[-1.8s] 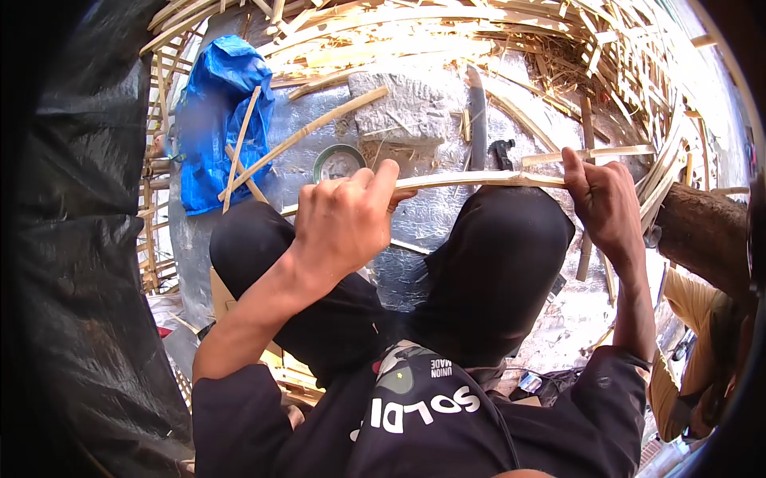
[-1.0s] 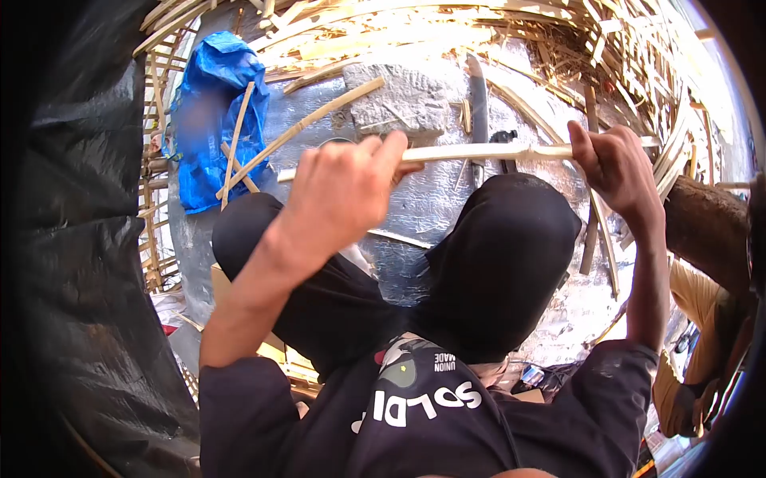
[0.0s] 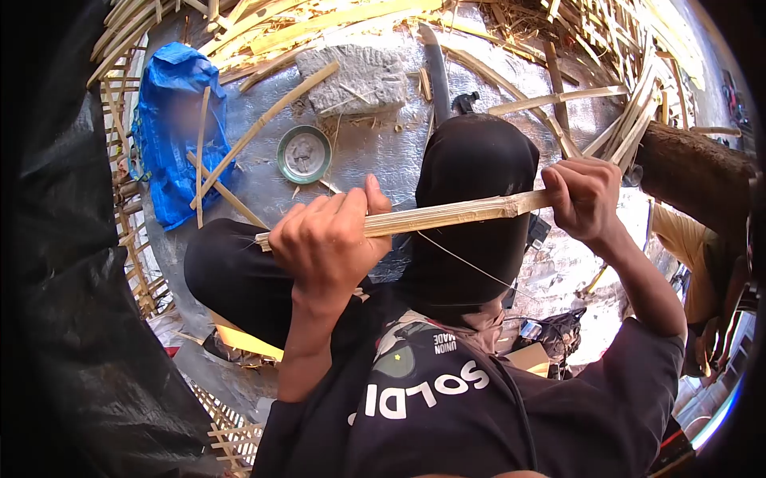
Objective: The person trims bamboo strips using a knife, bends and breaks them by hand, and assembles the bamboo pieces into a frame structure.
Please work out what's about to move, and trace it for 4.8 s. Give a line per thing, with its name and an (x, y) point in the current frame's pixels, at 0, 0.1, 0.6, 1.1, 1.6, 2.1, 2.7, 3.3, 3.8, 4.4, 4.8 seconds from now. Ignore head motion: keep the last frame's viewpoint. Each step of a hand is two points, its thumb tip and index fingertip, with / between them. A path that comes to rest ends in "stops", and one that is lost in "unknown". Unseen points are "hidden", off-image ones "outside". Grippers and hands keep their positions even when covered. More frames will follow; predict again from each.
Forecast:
flat bamboo strip: (431, 216) (428, 214) (423, 188) (451, 157) (437, 148) (380, 224) (372, 210) (353, 187) (362, 157) (357, 113) (362, 183)
left hand: (368, 183)/(353, 221) (367, 177)/(355, 214) (364, 151)/(359, 187) (366, 146)/(361, 179) (354, 145)/(351, 178) (309, 178)/(305, 217) (317, 192)/(319, 220) (325, 195)/(321, 210) (357, 201)/(362, 208) (365, 147)/(356, 183) (337, 176)/(330, 191)
right hand: (540, 171)/(556, 190) (544, 166)/(556, 185) (545, 154)/(558, 177) (551, 148)/(549, 149) (540, 148)/(541, 152) (519, 207)/(556, 252) (414, 178)/(460, 204) (400, 148)/(454, 191) (396, 84)/(406, 125) (376, 49)/(396, 51) (462, 164)/(482, 155)

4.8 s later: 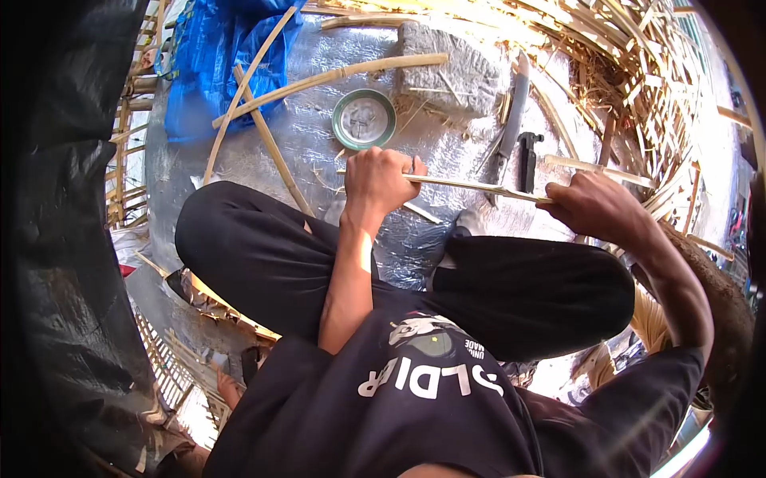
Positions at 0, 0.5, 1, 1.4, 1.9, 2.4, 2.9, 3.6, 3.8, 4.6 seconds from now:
flat bamboo strip: (449, 182) (495, 131) (484, 128) (431, 119) (481, 120) (435, 139) (448, 130) (449, 127) (451, 137) (448, 142)
short bamboo offcut: hidden (571, 85) (549, 81) hidden hidden hidden hidden hidden hidden hidden
long machete knife: (513, 125) (513, 125) (513, 125) (513, 125) (513, 125) (513, 125) (542, 141) (486, 144) (494, 129) (455, 146)
left hand: (419, 162)/(403, 173) (482, 174)/(470, 201) (481, 168)/(466, 199) (423, 130)/(445, 175) (468, 153)/(477, 159) (444, 156)/(444, 139) (439, 169)/(453, 179) (437, 165)/(446, 179) (432, 173)/(443, 188) (430, 180)/(441, 196)
right hand: (549, 207)/(565, 207) (551, 86)/(563, 107) (538, 83)/(541, 109) (534, 75)/(557, 52) (473, 105)/(467, 111) (489, 139)/(511, 167) (511, 168)/(507, 176) (486, 213)/(495, 217) (483, 190)/(491, 194) (472, 223)/(483, 218)

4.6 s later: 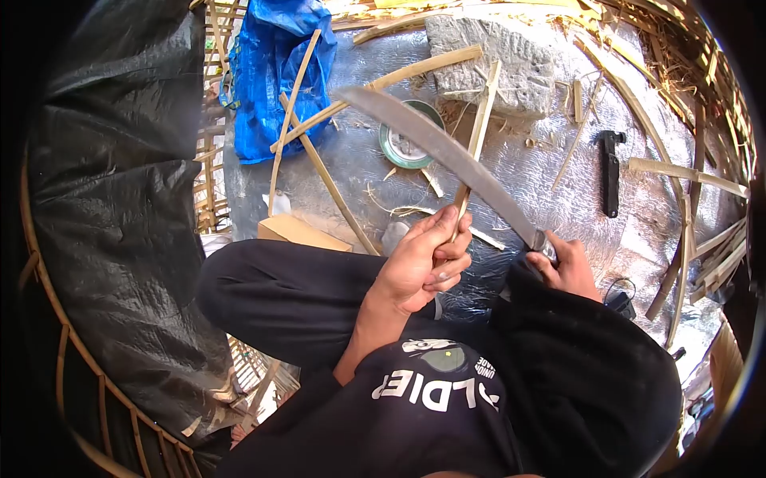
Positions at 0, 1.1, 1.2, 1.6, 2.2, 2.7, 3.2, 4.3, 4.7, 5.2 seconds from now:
flat bamboo strip: (472, 155) (482, 173) (481, 176) (466, 188) (483, 190) (502, 196) (469, 178) (478, 174) (449, 165) (525, 63)
long machete knife: (461, 164) (543, 98) (487, 126) (511, 118) (528, 147) (569, 119) (577, 120) (485, 134) (609, 107) (631, 139)
left hand: (451, 208)/(466, 228) (451, 225)/(462, 254) (447, 221)/(455, 260) (439, 217)/(440, 262) (455, 215)/(454, 264) (474, 232)/(462, 268) (462, 223)/(448, 230) (453, 221)/(450, 200) (424, 198)/(416, 179) (516, 10)/(481, 32)
right hand: (527, 256)/(545, 248) (568, 213)/(573, 223) (543, 238)/(557, 234) (549, 205)/(559, 219) (508, 241)/(524, 237) (547, 165)/(546, 171) (587, 202)/(559, 224) (531, 234)/(536, 229) (567, 198)/(555, 228) (569, 207)/(558, 237)

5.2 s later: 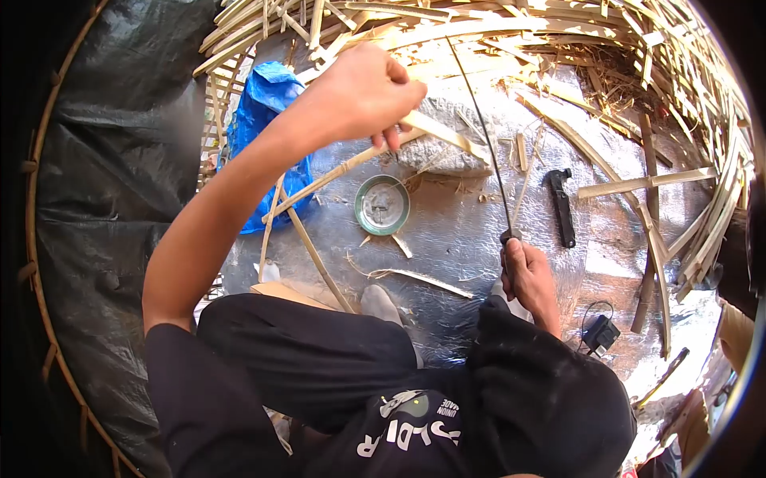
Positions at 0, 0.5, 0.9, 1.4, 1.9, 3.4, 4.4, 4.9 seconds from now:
flat bamboo strip: (437, 129) (431, 83) (458, 119) (462, 146) (433, 122) (424, 139) (437, 129) (419, 141)
long machete knife: (493, 155) (487, 160) (512, 138) (488, 151) (489, 142) (444, 172) (452, 173) (454, 174)
left hand: (423, 91)/(405, 112) outside/(394, 8) (398, 3)/(433, 50) (432, 28)/(454, 79) (387, 6)/(415, 66) (375, 24)/(412, 74) (397, 24)/(409, 41) (385, 31)/(423, 71)
right hand: (511, 240)/(509, 269) (505, 232)/(489, 269) (541, 195)/(511, 241) (492, 211)/(472, 240) (501, 198)/(473, 232) (468, 210)/(458, 250) (477, 212)/(468, 252) (472, 195)/(465, 233)

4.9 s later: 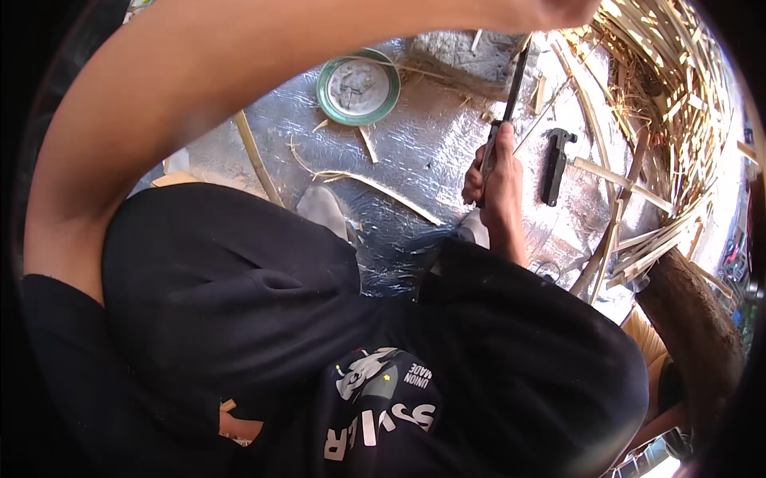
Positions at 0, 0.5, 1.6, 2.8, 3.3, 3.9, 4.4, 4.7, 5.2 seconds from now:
flat bamboo strip: (524, 43) (528, 30) (428, 113) (523, 114) (705, 121) hidden hidden hidden hidden
long machete knife: (513, 96) (515, 84) (602, 178) stops
crossed bamboo strip frame: (245, 131) (245, 131) (245, 131) (225, 53) (165, 16) outside outside outside hidden
right hand: (512, 125)/(481, 161) (503, 133)/(469, 164) (420, 182)/(413, 166) (492, 176)/(478, 158) (637, 198)/(629, 170) unknown

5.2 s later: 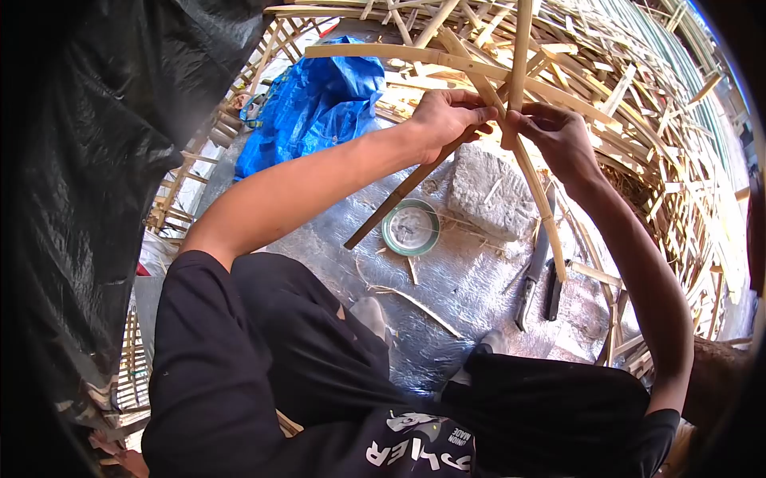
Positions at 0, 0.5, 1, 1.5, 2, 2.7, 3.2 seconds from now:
flat bamboo strip: (519, 60) (497, 90) (494, 110) (482, 119) (462, 142) (449, 162) (449, 174)
crossed bamboo strip frame: (488, 96) (487, 102) (479, 110) (468, 110) (455, 134) (435, 154) (438, 169)
left hand: (494, 112)/(495, 109) (487, 111)/(494, 115) (495, 120)/(493, 123) (484, 121)/(487, 125) (466, 137)/(464, 148) (453, 153)/(450, 159) (453, 147)/(454, 152)
right hand: (511, 115)/(510, 113) (489, 159)/(489, 159) (484, 179)/(488, 175) (467, 213)/(473, 220) (471, 297)/(499, 299) (491, 303)/(450, 313) (486, 351)/(483, 290)

